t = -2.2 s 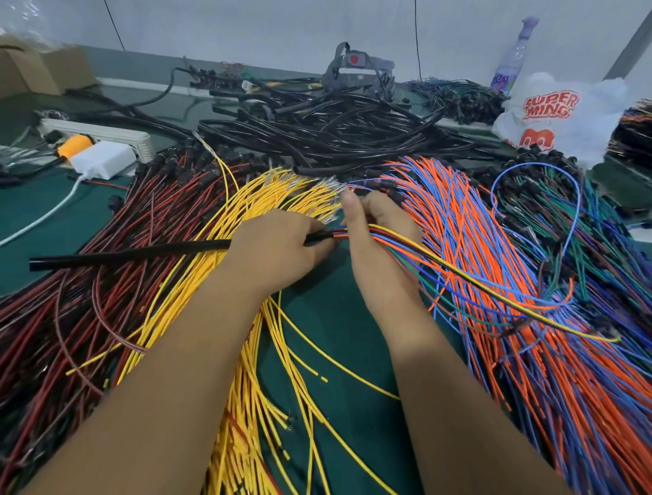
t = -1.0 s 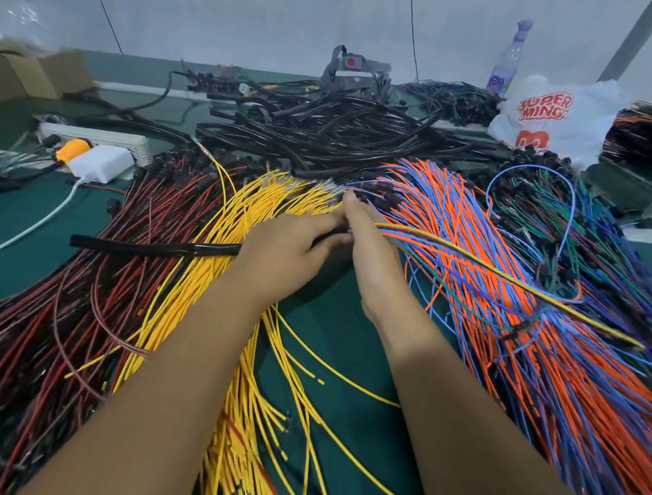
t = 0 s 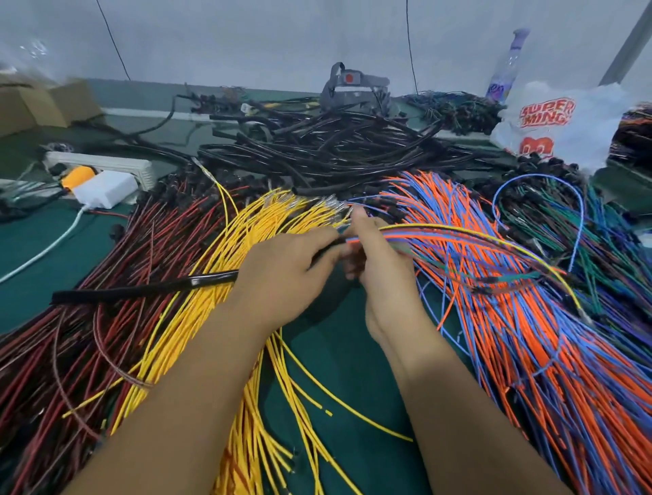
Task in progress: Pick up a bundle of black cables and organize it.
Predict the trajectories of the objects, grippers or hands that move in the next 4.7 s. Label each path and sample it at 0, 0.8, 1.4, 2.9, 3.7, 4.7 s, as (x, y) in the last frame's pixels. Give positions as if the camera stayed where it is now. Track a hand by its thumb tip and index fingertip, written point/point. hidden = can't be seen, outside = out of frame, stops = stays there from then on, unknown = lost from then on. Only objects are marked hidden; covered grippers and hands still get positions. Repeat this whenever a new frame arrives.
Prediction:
black-sleeved multicolored wire harness: (234, 276) (215, 272) (201, 277) (220, 278) stops
left hand: (345, 243)/(331, 263) (330, 256)/(314, 256) (314, 241)/(305, 255) (326, 233)/(318, 253) (333, 246)/(320, 246) (333, 239)/(329, 244)
right hand: (354, 210)/(348, 231) (397, 202)/(377, 225) (400, 213)/(395, 214) (351, 219)/(356, 237) (349, 227)/(349, 227) (348, 221)/(342, 221)

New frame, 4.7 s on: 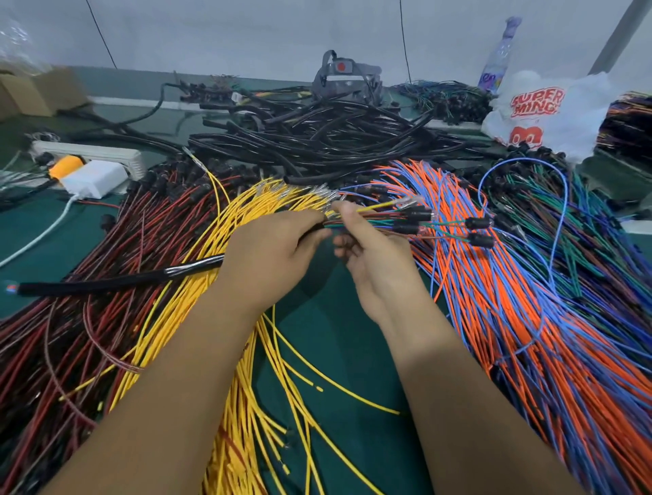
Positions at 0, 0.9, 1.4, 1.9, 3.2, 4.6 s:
black-sleeved multicolored wire harness: (216, 262) (217, 262) (224, 261) (225, 269) (205, 275) (213, 271)
left hand: (325, 226)/(320, 232) (332, 233)/(328, 241) (347, 248)/(337, 240) (344, 225)/(345, 234) (312, 204)/(323, 219) (323, 230)/(317, 234)
right hand: (339, 208)/(334, 208) (408, 186)/(380, 205) (383, 197)/(366, 201) (363, 194)/(353, 201) (353, 205)/(359, 208) (347, 210)/(343, 210)

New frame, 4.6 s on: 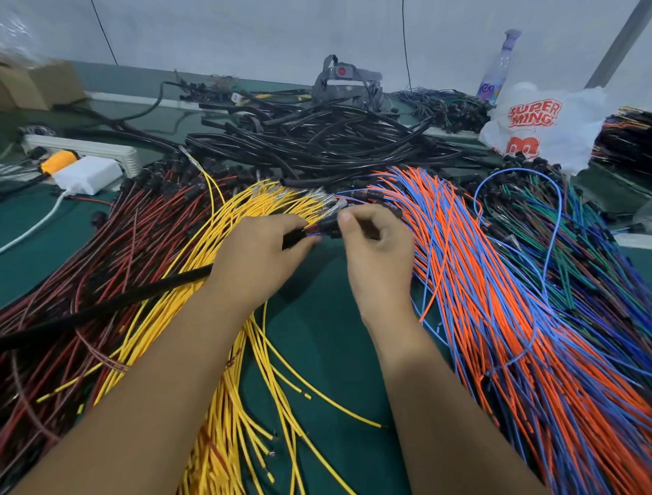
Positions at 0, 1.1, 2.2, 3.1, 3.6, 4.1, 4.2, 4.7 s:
black-sleeved multicolored wire harness: (204, 272) (204, 264) (203, 263) (181, 277) (184, 276) (195, 254) (191, 260) (187, 241)
left hand: (318, 234)/(311, 238) (312, 238)/(318, 220) (322, 235)/(312, 231) (307, 212)/(310, 241) (312, 221)/(308, 242) (318, 236)/(320, 218) (315, 233)/(312, 222) (309, 228)/(306, 216)
right hand: (342, 214)/(338, 215) (351, 210)/(341, 212) (342, 221)/(338, 217) (340, 209)/(340, 201) (337, 212)/(333, 210) (361, 212)/(353, 214) (356, 213)/(352, 218) (343, 215)/(338, 216)

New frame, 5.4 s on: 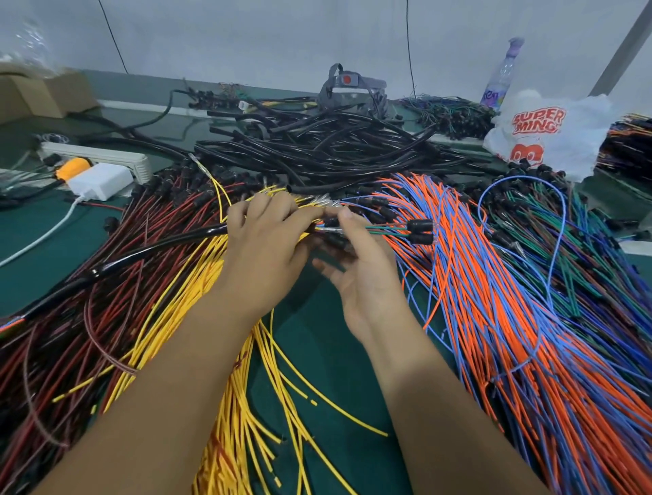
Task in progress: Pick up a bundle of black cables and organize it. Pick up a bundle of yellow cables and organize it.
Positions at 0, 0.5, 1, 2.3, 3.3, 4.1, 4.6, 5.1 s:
black-sleeved multicolored wire harness: (199, 235) (253, 193) outside hidden hidden hidden hidden hidden
bunch of red, black, yellow, orange and blue wires: hidden hidden hidden (141, 270) (286, 249) (347, 311) (360, 342) (357, 349)
left hand: (306, 238)/(319, 208) (276, 187)/(247, 214) outside (173, 226)/(154, 212) (333, 185)/(351, 173) (228, 239)/(232, 215) (301, 255)/(297, 248) (305, 242)/(303, 243)
right hand: (336, 213)/(327, 211) (390, 197)/(355, 194) (133, 361)/(124, 306) (249, 274)/(235, 281) (281, 236)/(263, 236) (441, 231)/(426, 213) (366, 240)/(346, 234) (353, 242)/(334, 242)

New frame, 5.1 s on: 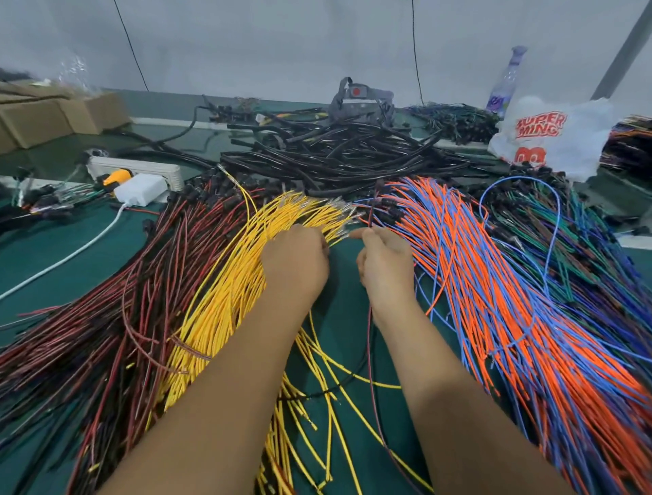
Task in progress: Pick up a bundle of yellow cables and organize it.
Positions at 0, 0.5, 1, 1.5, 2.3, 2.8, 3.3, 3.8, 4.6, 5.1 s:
bunch of red, black, yellow, orange and blue wires: (370, 332) (369, 324) (369, 325) (369, 324) (323, 319) (314, 310) (306, 317) (323, 292) (319, 291) (291, 254)
left hand: (322, 239)/(319, 241) (318, 244)/(308, 244) (327, 245)/(320, 246) (319, 242)/(310, 238) (300, 215)/(309, 216) (313, 220)/(327, 223) (312, 221)/(327, 232) (326, 207)/(340, 223) (274, 194)/(285, 198) (221, 158)/(227, 155)
right hand: (365, 237)/(349, 237) (364, 237)/(347, 237) (365, 235)/(348, 237) (370, 225)/(356, 236) (309, 259)/(313, 274) (401, 229)/(401, 252) (405, 257)/(413, 251) (346, 198)/(340, 204) (292, 256)/(288, 267) (346, 292)/(331, 302)

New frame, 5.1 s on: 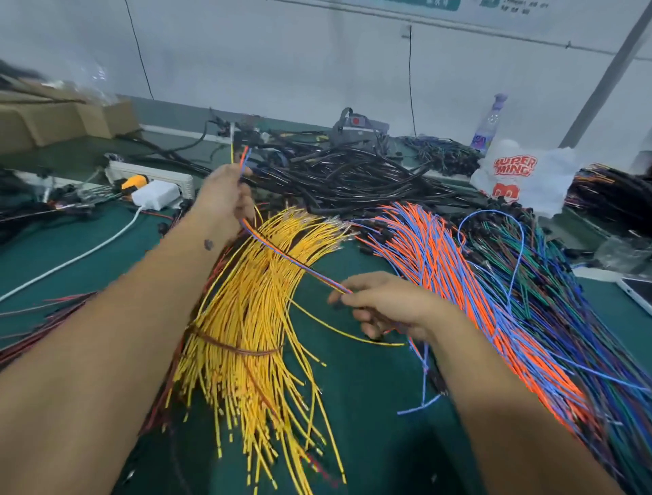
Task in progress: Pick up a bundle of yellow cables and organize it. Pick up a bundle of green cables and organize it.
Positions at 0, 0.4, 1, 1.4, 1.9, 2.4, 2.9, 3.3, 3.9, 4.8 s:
bunch of red, black, yellow, orange and blue wires: (295, 262) (262, 289) (409, 342) (414, 347) (413, 344) (413, 345) (414, 345) (414, 344) (413, 348) (321, 297)
green and purple cables with black connectors: (545, 294) (545, 294) (545, 294) (545, 294) (545, 294) (545, 294) (545, 294) (545, 304) (566, 337) (537, 248)
left hand: (240, 175)/(247, 174) (269, 154)/(279, 159) (400, 253)/(412, 261) (408, 253)/(422, 268) (408, 252)/(422, 267) (406, 252)/(421, 267) (406, 252)/(421, 267) (407, 251)/(422, 267) (406, 251)/(422, 267) (372, 198)/(370, 202)
right hand: (342, 298)/(328, 306) (283, 354)/(289, 373) (503, 260)/(504, 267) (476, 267)/(479, 262) (513, 244)/(511, 256) (516, 279)/(521, 278) (502, 269)/(493, 279) (547, 249)/(540, 253) (538, 308)/(549, 307) (537, 139)/(515, 144)

